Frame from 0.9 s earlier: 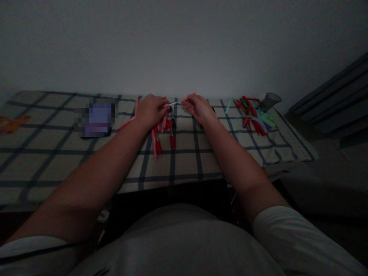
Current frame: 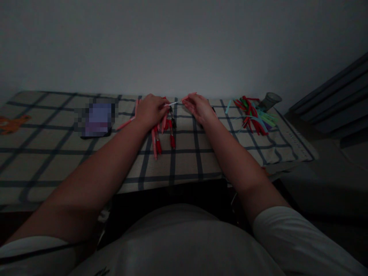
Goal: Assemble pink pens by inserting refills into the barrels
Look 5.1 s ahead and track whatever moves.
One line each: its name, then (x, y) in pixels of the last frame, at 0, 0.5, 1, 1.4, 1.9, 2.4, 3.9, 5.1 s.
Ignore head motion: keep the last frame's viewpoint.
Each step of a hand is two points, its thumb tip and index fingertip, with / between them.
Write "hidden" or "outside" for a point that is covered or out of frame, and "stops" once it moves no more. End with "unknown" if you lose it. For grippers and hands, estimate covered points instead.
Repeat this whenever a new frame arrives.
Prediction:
pink pen barrel: (186, 99) (185, 99) (183, 100) (181, 100) (178, 101) (177, 102) (176, 105) (175, 98)
right hand: (186, 92)/(189, 98) (185, 93)/(188, 98) (182, 95)/(185, 99) (176, 96)/(183, 100) (175, 98)/(181, 100) (176, 100)/(180, 100) (175, 97)/(177, 103) (176, 95)/(178, 94)

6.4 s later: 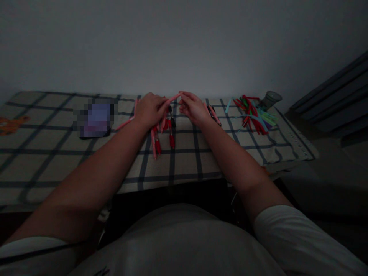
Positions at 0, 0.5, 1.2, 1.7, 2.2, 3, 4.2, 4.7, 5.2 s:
right hand: (177, 91)/(179, 94) (177, 92)/(181, 97) (179, 95)/(183, 100) (178, 95)/(181, 102) (178, 94)/(183, 103) (175, 93)/(182, 102) (176, 93)/(182, 105) stops

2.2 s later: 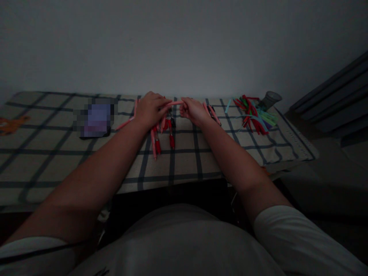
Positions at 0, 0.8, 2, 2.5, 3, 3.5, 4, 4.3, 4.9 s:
left hand: (168, 106)/(172, 102) (171, 103)/(172, 105) (167, 107)/(169, 105) (172, 105)/(173, 107) (171, 105)/(172, 108) (172, 106)/(170, 107) (172, 104)/(172, 108) (172, 105)/(172, 107) (171, 103)/(169, 111)
right hand: (178, 94)/(183, 104) (175, 93)/(182, 102) (176, 93)/(182, 105) (175, 90)/(180, 105) (172, 89)/(182, 107) (173, 88)/(181, 108) (174, 91)/(182, 105) (174, 93)/(183, 106) (170, 90)/(171, 98)

